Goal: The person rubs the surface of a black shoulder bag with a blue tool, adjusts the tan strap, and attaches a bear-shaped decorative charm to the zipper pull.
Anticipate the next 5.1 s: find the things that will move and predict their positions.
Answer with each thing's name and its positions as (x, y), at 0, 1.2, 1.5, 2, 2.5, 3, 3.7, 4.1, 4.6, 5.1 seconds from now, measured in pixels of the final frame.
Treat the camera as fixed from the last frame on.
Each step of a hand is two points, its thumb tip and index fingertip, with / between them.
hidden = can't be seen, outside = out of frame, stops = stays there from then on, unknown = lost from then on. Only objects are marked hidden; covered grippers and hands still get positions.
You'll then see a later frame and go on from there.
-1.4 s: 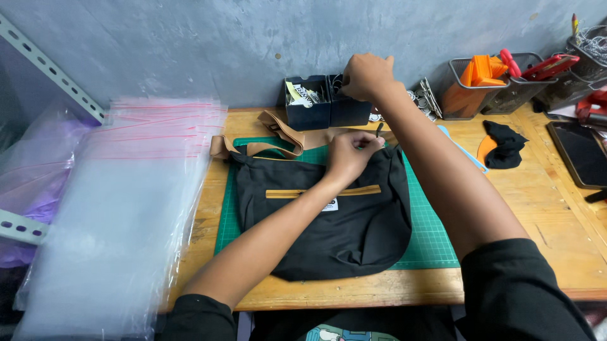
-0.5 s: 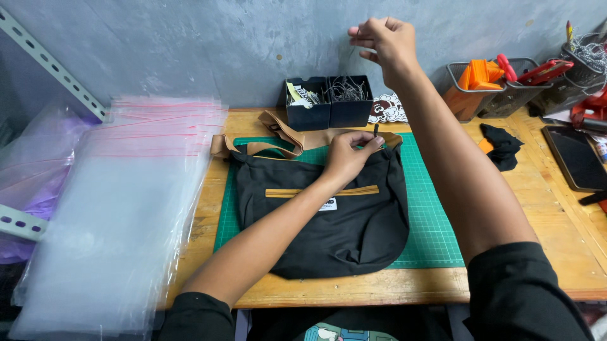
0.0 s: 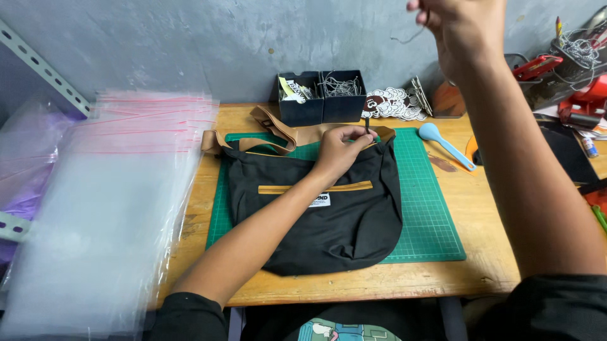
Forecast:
bear-shaped brown and white tag: (375, 104) (375, 104) (375, 104) (375, 104) (375, 104) (375, 104) (375, 104) (375, 104) (372, 102) (418, 111)
thin grey string: hidden (383, 145) (382, 144) (378, 141) (385, 135) (385, 137) (385, 131) (389, 131) (369, 127) (374, 126)
left hand: (372, 135)/(376, 136) (377, 133)/(381, 132) (376, 136)/(379, 134) (369, 134)/(369, 120) (385, 136)/(385, 129) (389, 149)/(390, 144) (386, 137)/(389, 138) (386, 140)/(383, 142) (374, 134)/(373, 134) (377, 134)/(378, 131)

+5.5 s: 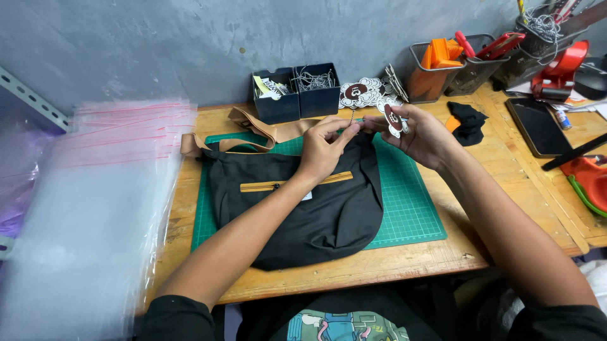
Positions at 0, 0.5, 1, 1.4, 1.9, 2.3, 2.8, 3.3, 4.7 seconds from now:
bear-shaped brown and white tag: (394, 119) (390, 117) (385, 133) (383, 131) (418, 145) (403, 165) (393, 155) (380, 154) (373, 154)
thin grey string: (354, 118) (355, 114) (361, 127) (363, 137) (368, 144) (368, 143) (371, 136) stops
left hand: (355, 126)/(357, 120) (352, 120)/(355, 111) (359, 128)/(364, 123) (365, 137)/(367, 140) (362, 129)/(363, 140) (363, 130)/(363, 139) (364, 137)/(364, 133) stops
right hand: (390, 107)/(376, 116) (395, 106)/(395, 112) (386, 121)/(385, 121) (386, 119)/(387, 120) (403, 132)/(386, 135) (374, 146)/(377, 153) (383, 135)/(374, 131) (379, 147)/(377, 113) (371, 144)/(371, 134)

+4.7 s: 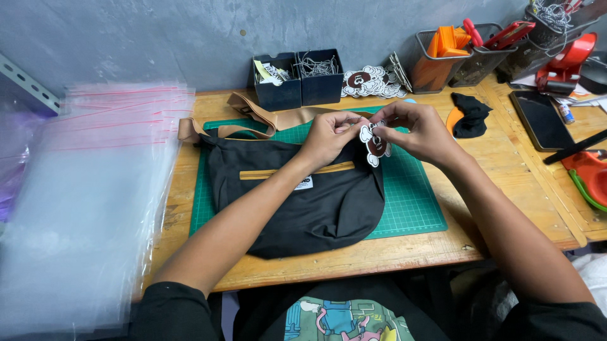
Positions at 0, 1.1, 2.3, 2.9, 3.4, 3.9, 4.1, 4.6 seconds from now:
bear-shaped brown and white tag: (377, 143) (367, 143) (365, 140) (367, 139) (365, 140) stops
thin grey string: (371, 124) (367, 119) (379, 109) (375, 114) (369, 117) (366, 109) (370, 114) (364, 119)
left hand: (366, 125)/(369, 121) (365, 123)/(376, 109) (364, 130)/(364, 110) (371, 116)/(374, 118) (369, 120)/(369, 122) (366, 121)/(363, 105) (365, 117)/(369, 108) (357, 120)/(357, 121)
right hand: (374, 133)/(375, 122) (368, 119)/(374, 120) (392, 101)/(402, 102) (381, 108)/(387, 97) (377, 113)/(372, 117) (368, 98)/(372, 101) (368, 104)/(374, 107) (367, 108)/(373, 110)

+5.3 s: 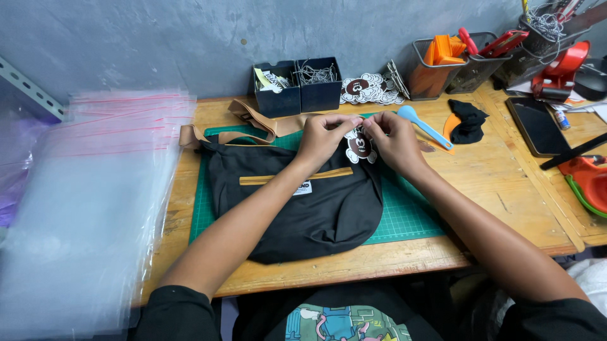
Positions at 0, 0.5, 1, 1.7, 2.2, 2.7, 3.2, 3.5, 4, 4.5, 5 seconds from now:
left hand: (358, 121)/(360, 116) (357, 131)/(366, 123) (360, 139)/(368, 125) (356, 128)/(362, 122) (357, 133)/(366, 125) (356, 128)/(357, 127) (355, 127)/(350, 130) (355, 130)/(351, 128) (355, 125)/(354, 120) (355, 121)/(356, 115) (364, 132)/(360, 132)
right hand: (365, 122)/(365, 128) (369, 120)/(372, 132) (366, 126)/(366, 124) (365, 125)/(363, 128) (365, 125)/(362, 124) (362, 128)/(359, 126) (360, 129)/(358, 128) (361, 129)/(358, 127) (361, 119)/(360, 116) (363, 119)/(361, 117) (378, 113)/(376, 115)

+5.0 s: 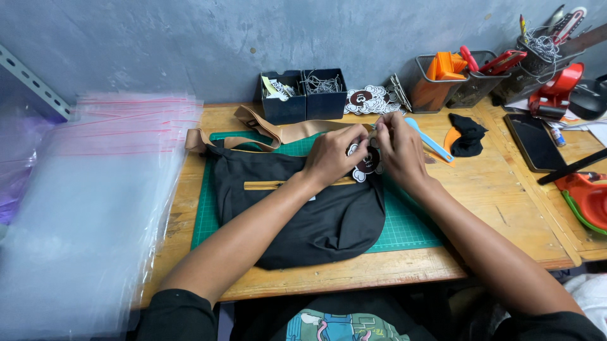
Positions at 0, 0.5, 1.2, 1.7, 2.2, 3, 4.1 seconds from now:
thin grey string: (374, 131) (373, 129) (372, 128) (366, 136) (362, 136) (366, 142) (361, 139)
left hand: (369, 142)/(365, 142) (368, 140)/(365, 140) (365, 139)/(362, 141) (366, 141)/(360, 140) (361, 137)/(357, 133) (362, 142)/(362, 139) (363, 133)/(364, 136)
right hand: (382, 125)/(380, 126) (380, 121)/(375, 117) (384, 124)/(380, 111) (370, 133)/(372, 132) (364, 130)/(368, 129) (371, 135)/(376, 133) (365, 142)/(367, 142)

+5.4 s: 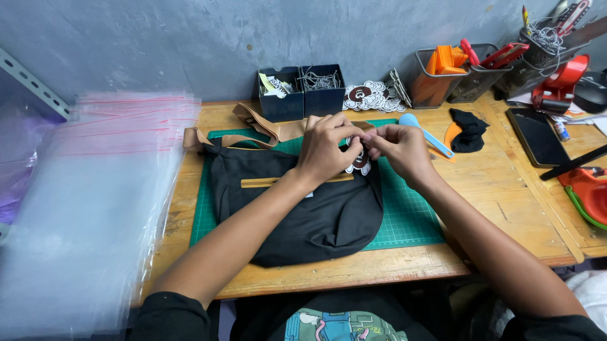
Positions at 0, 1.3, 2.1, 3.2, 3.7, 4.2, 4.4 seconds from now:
bear-shaped brown and white tag: (358, 156) (357, 158) (356, 159) (370, 156) stops
thin grey string: (365, 137) (368, 139) (365, 141) (361, 133) (360, 132) (353, 132) (364, 133)
left hand: (357, 139)/(362, 138) (370, 131)/(359, 143) (358, 136)/(358, 136) (356, 128)/(358, 125) (357, 122)/(359, 118) (338, 150)/(334, 145) (339, 147)/(332, 152)

